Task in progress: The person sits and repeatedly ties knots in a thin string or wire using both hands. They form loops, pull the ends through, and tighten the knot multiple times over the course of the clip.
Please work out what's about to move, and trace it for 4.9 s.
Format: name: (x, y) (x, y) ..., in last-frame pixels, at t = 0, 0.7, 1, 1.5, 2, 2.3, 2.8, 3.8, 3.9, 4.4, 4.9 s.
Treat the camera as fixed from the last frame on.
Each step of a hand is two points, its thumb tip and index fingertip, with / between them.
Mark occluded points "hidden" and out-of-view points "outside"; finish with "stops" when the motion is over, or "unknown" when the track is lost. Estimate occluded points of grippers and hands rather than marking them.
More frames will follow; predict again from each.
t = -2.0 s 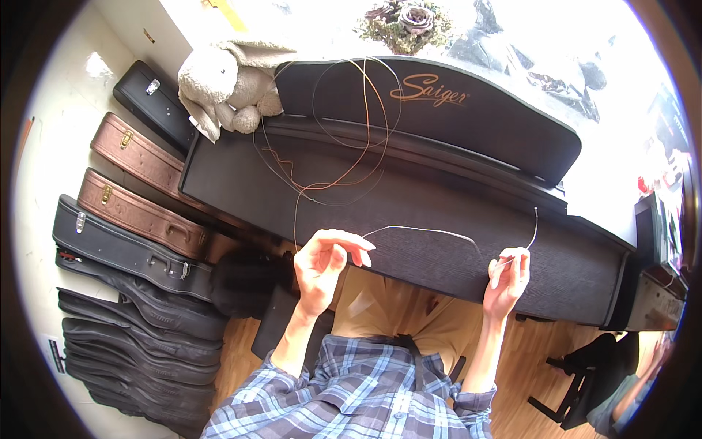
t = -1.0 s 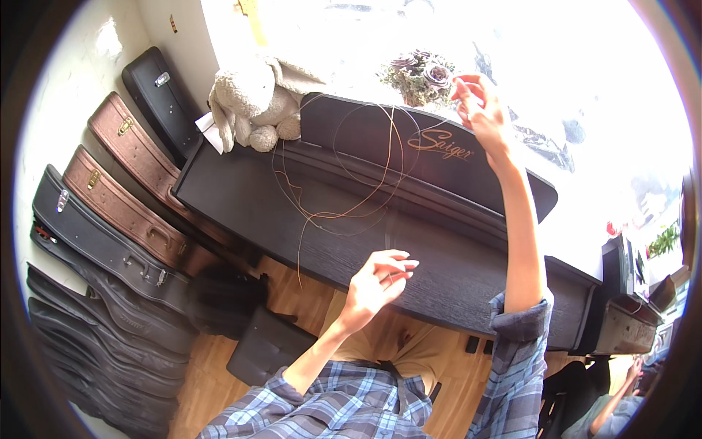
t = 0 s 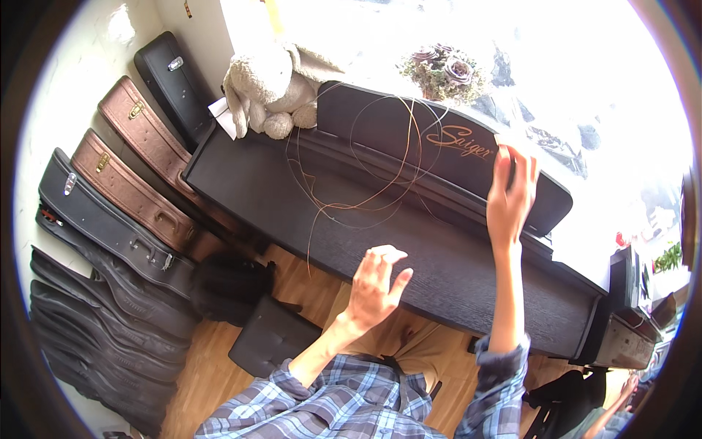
bronze guitar string: (298, 137) (298, 137) (298, 137) (309, 136) (301, 121) (292, 106) (309, 116) (314, 133) (316, 132) (301, 110) (311, 209)
left hand: (409, 269)/(402, 254) (367, 159)/(354, 145) (297, 147)/(279, 137) (307, 138)/(301, 139) (300, 109)/(296, 100) (288, 92)/(282, 78) (308, 96)/(305, 93) (320, 127)/(317, 126) (319, 126)/(316, 125) (300, 106)/(300, 104) (300, 195)/(306, 176)
right hand: (502, 159)/(501, 150) (497, 267)/(499, 263) (495, 267)/(498, 264) (496, 268)/(500, 264) (493, 267)/(498, 265) (481, 262)/(488, 259) (351, 218)/(361, 182) (358, 236)/(364, 220) (358, 229)/(363, 217) (370, 229)/(387, 205) (414, 308)/(416, 288)

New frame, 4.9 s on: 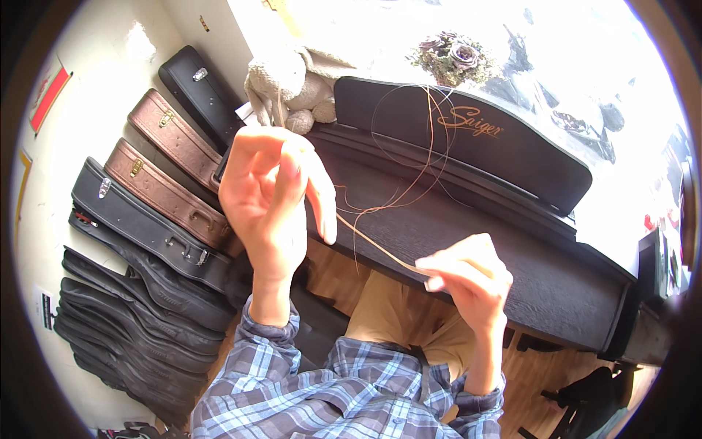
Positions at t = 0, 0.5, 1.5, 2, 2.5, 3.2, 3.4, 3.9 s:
bronze guitar string: (307, 176) (440, 345) outside (518, 342) (490, 287) (473, 278) stops
left hand: (287, 156)/(296, 145) (434, 369)/(433, 352) outside (513, 307)/(517, 310) (478, 229)/(474, 214) (460, 275)/(459, 270) (482, 273)/(483, 264) (485, 271)/(477, 281)
right hand: (424, 284)/(424, 261) (511, 334)/(515, 335) (585, 394)/(606, 386) (565, 329)/(563, 328) (518, 247)/(510, 254) (513, 258)/(503, 263) (497, 264)/(490, 270) (505, 265)/(498, 258)

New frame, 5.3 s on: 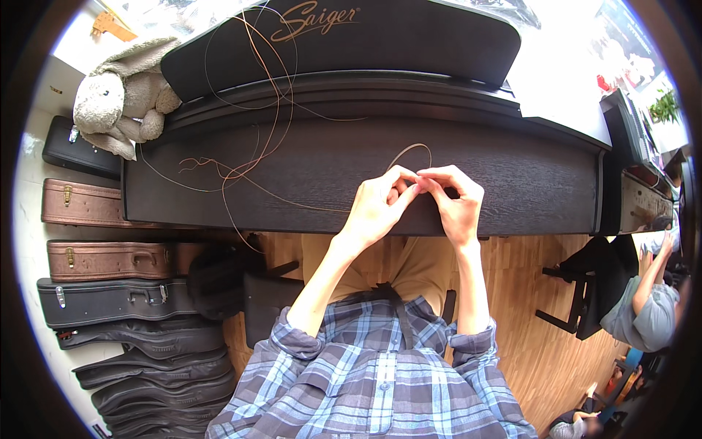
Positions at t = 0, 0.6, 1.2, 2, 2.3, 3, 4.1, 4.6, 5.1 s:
left hand: (417, 188)/(413, 184) (410, 186)/(413, 198) (420, 197)/(412, 207) (418, 191)/(413, 202) (415, 194)/(409, 204) (418, 195)/(410, 199) (413, 197)/(410, 196) (403, 186)/(397, 170) (409, 161)/(418, 168)
right hand: (423, 181)/(424, 169) (449, 169)/(451, 163) (425, 180)/(431, 172) (441, 168)/(440, 160) (430, 173)/(431, 163) (426, 175)/(426, 167) (436, 170)/(432, 157) (428, 172)/(430, 152) (415, 188)/(428, 162)

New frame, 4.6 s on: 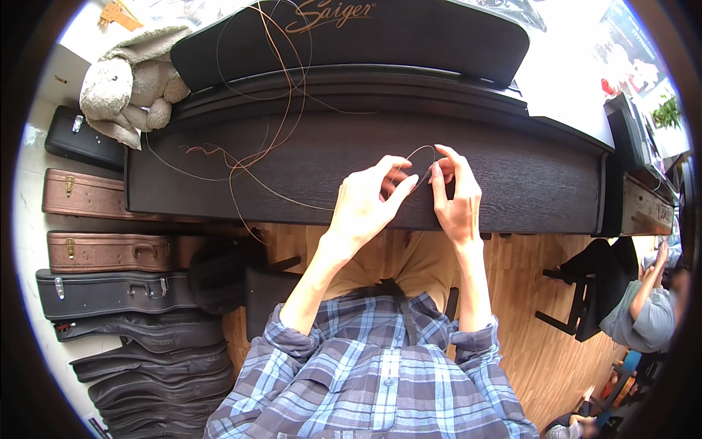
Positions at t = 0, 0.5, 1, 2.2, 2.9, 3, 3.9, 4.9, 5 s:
bronze guitar string: (406, 192) (407, 198) (406, 208) (398, 206) (411, 205) (409, 200) (393, 178) stops
left hand: (411, 180)/(405, 164) (418, 155)/(427, 162) (410, 153)/(416, 162) (379, 237)/(378, 204) (420, 207)/(426, 192) (421, 198)/(430, 190) (406, 181)/(415, 187) (405, 182)/(413, 192) (405, 181)/(412, 192)
right hand: (435, 167)/(438, 147) (423, 183)/(437, 157) (416, 189)/(426, 165) (443, 166)/(439, 158) (444, 185)/(443, 167) (444, 189)/(448, 167) (435, 191)/(440, 178) (433, 193)/(429, 184) (432, 198)/(427, 191)

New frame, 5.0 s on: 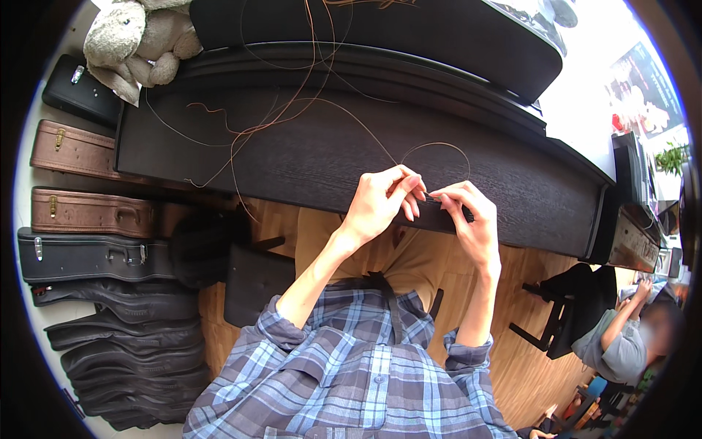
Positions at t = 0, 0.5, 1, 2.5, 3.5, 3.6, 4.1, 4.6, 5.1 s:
bronze guitar string: (404, 171) (405, 168) (408, 175) (420, 164) (435, 176) (435, 178) (417, 166) (407, 156) (415, 197)
left hand: (417, 177)/(421, 189) (399, 157)/(408, 164) (387, 153)/(395, 167) (429, 180)/(426, 189) (421, 191)/(427, 190) (421, 192)/(429, 189) (426, 186)/(425, 190) (413, 177)/(418, 194) (403, 212)/(387, 239)
right hand: (441, 198)/(437, 191) (439, 196)/(441, 191) (443, 205)/(444, 200) (438, 196)/(440, 185) (441, 192)/(461, 184) (442, 192)/(463, 185) (449, 190)/(469, 170) (464, 184)/(475, 169) (421, 194)/(417, 182)

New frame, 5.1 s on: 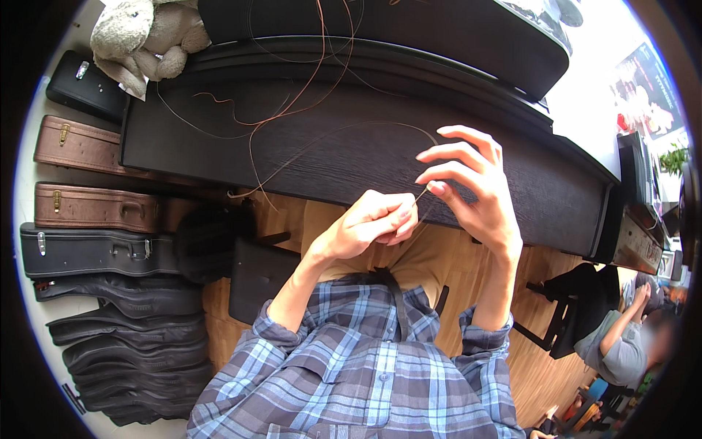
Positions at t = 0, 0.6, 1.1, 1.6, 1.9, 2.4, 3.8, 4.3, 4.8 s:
bronze guitar string: (424, 191) (430, 181) (431, 180) (426, 187) (421, 198) (419, 210) (417, 201) (436, 199) (448, 190)
left hand: (412, 206)/(396, 233) (417, 181)/(407, 205) (417, 175)/(414, 194) (411, 182)/(409, 201) (409, 193)/(405, 213) (407, 206)/(400, 226) (379, 212)/(383, 220) (408, 219)/(409, 216) (430, 202)/(431, 197)
right hand: (429, 188)/(426, 176) (438, 188)/(444, 178) (445, 192)/(444, 185) (435, 199)/(437, 180) (432, 209)/(422, 203) (431, 229)/(432, 213) (604, 283)/(586, 285) (627, 302)/(622, 316) (655, 234)/(672, 174)

